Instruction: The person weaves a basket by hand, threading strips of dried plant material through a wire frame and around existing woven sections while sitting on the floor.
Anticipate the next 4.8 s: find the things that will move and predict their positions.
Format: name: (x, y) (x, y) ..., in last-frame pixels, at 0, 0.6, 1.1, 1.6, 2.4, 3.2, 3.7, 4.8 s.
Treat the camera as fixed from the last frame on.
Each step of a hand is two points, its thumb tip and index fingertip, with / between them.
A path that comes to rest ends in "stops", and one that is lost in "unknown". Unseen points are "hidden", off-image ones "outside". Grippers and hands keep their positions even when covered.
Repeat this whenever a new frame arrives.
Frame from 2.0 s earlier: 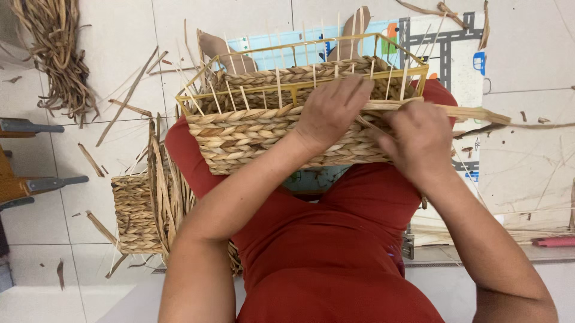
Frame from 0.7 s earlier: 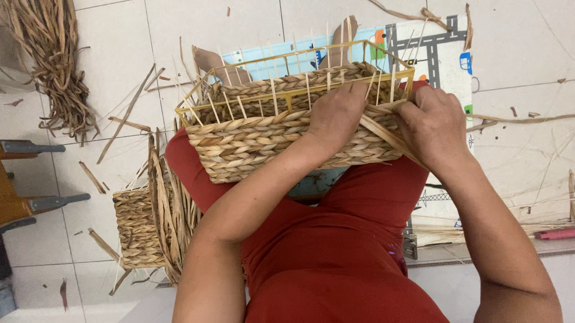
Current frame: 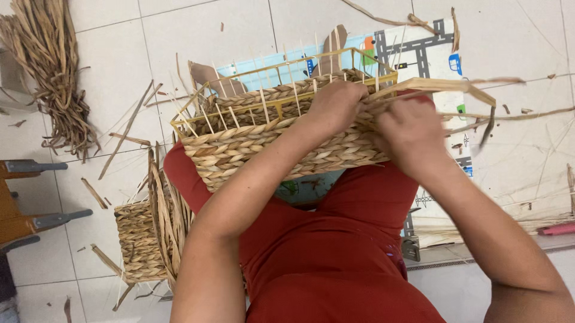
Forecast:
dried plant weaving strip: (436, 85) (422, 67) (421, 93) (403, 101) (391, 104) (441, 112) (422, 103) (460, 70)
left hand: (360, 108)/(358, 110) (363, 105)/(358, 103) (365, 115)/(360, 114) (361, 104)/(359, 107) (375, 100)/(374, 104) (381, 111)/(379, 111) (379, 101)/(383, 97) (387, 97)/(386, 95)
right hand: (379, 125)/(387, 122) (377, 124)/(371, 115) (365, 103)/(374, 104) (407, 113)/(411, 96) (390, 127)/(399, 111) (394, 115)/(389, 116) (397, 111)/(396, 113) (402, 111)/(403, 106)

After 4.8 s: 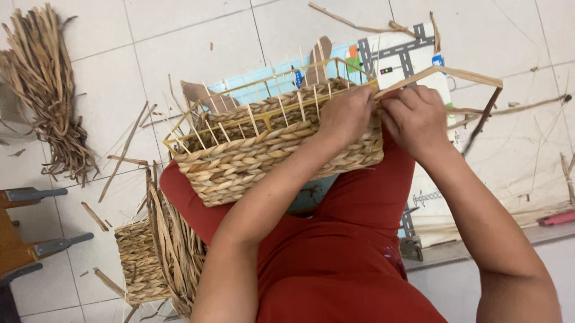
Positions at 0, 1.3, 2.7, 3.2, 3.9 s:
woven basket with yellow wire frame: (274, 135) (273, 137) (275, 138) (272, 138) (307, 130)
dried plant weaving strip: (436, 70) (436, 158) (458, 91) (405, 145) (396, 40)
left hand: (371, 99)/(370, 98) (377, 114)/(385, 77) (391, 100)/(393, 95) (382, 92)/(377, 87) (341, 80)/(330, 76)
right hand: (386, 112)/(387, 107) (380, 97)/(381, 96) (521, 56)/(484, 58) (408, 136)/(388, 131) (430, 55)/(426, 58)

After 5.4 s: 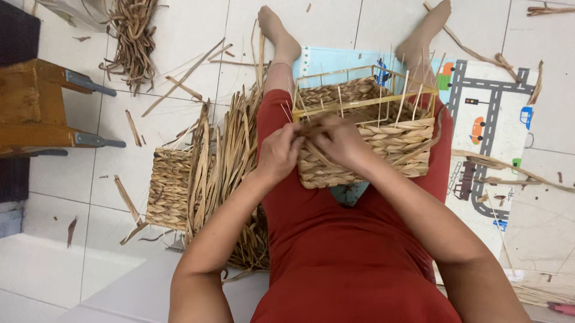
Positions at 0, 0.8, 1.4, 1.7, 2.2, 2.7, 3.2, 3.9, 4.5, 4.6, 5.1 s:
dried plant weaving strip: (404, 154) (386, 164) (394, 98) (391, 105) (433, 128) (434, 148) (413, 105) (372, 205) (378, 187) (378, 188) (384, 195)
left hand: (301, 135)/(298, 129) (310, 124)/(304, 111) (319, 132)/(317, 129) (317, 136)/(319, 131) (325, 128)/(317, 136) (332, 124)/(332, 122) (333, 131)/(330, 129) (332, 132)/(329, 130) (336, 130)/(337, 129) (339, 130)/(334, 129) (342, 124)/(340, 118)
right hand: (312, 133)/(307, 132) (341, 141)/(347, 133) (339, 148)/(335, 138) (331, 132)/(337, 140) (365, 133)/(369, 128) (350, 157)/(356, 138) (350, 150)/(347, 141) (346, 151)/(347, 150) (366, 126)/(366, 115) (357, 135)/(363, 112) (347, 171)/(360, 150)

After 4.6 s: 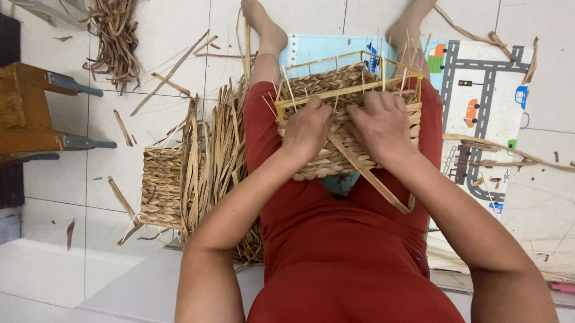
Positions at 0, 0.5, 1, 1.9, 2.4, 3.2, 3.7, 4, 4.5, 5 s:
dried plant weaving strip: (373, 179) (379, 186) (398, 84) (383, 159) (394, 135) (339, 124) (322, 82) hidden hidden hidden
left hand: (331, 121)/(326, 121) (334, 115)/(332, 109) (342, 118)/(340, 118) (331, 86)/(331, 88) (333, 137)/(339, 140) (329, 132)/(341, 127) (315, 83)/(311, 73) (346, 98)/(329, 111) (360, 115)/(365, 118) (274, 81)/(274, 81)
right hand: (349, 126)/(354, 102) (340, 164)/(353, 142) (349, 138)/(356, 127) (340, 135)/(343, 123) (345, 139)/(345, 130) (342, 138)/(341, 126) (385, 140)/(386, 131) (399, 134)/(399, 124) (377, 117)/(379, 117) (349, 118)/(352, 113)

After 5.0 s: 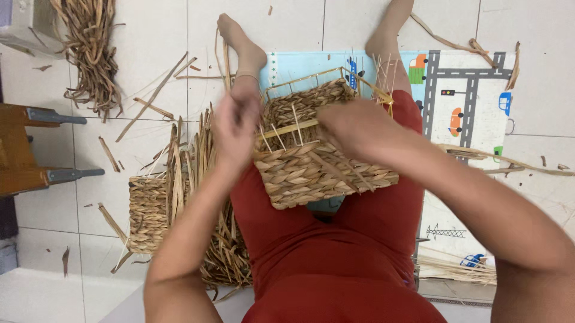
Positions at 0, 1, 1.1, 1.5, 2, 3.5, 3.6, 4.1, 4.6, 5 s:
woven basket with yellow wire frame: (323, 140) (322, 132) (322, 131) (320, 133) (319, 132) (325, 128) stops
dried plant weaving strip: hidden (370, 184) (364, 181) (364, 180) (352, 157) (367, 164) stops
left hand: (252, 104)/(251, 103) (324, 138)/(326, 128) (325, 138)/(326, 127) (324, 139)/(324, 127) (330, 127)/(328, 126) (196, 186)/(193, 188) (204, 191)/(200, 192) (194, 189)/(196, 187) (210, 177)/(216, 171) (202, 173)/(202, 169)
right hand: (329, 139)/(332, 135) (352, 140)/(349, 134) (342, 136)/(341, 131) (336, 137)/(332, 131) (352, 143)/(359, 114) (338, 211)/(335, 215) (337, 214)/(333, 219) (343, 214)/(333, 225) (314, 211)/(315, 218) (310, 215)/(311, 222)

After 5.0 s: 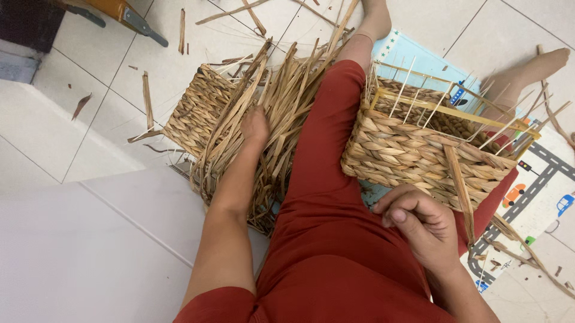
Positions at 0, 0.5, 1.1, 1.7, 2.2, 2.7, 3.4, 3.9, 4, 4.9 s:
long dried plant strip: hidden hidden hidden hidden hidden (380, 83) (479, 169) (543, 219) (550, 221) (538, 205)
left hand: (261, 118)/(261, 114) (255, 118)/(254, 116) (245, 134)/(244, 133) (238, 123)/(239, 123) (251, 132)/(247, 133) (365, 167)/(362, 163) (363, 109)/(367, 108) (439, 160)/(444, 162) (436, 144)/(441, 132) (453, 146)/(464, 143)
right hand: (396, 210)/(391, 216) (384, 209)/(382, 215) (381, 207)/(378, 212) (375, 209)/(374, 213) (372, 208)/(371, 212) (357, 188)/(359, 175) outside (469, 182)/(467, 174) (478, 170)/(483, 165) (456, 179)/(475, 173)

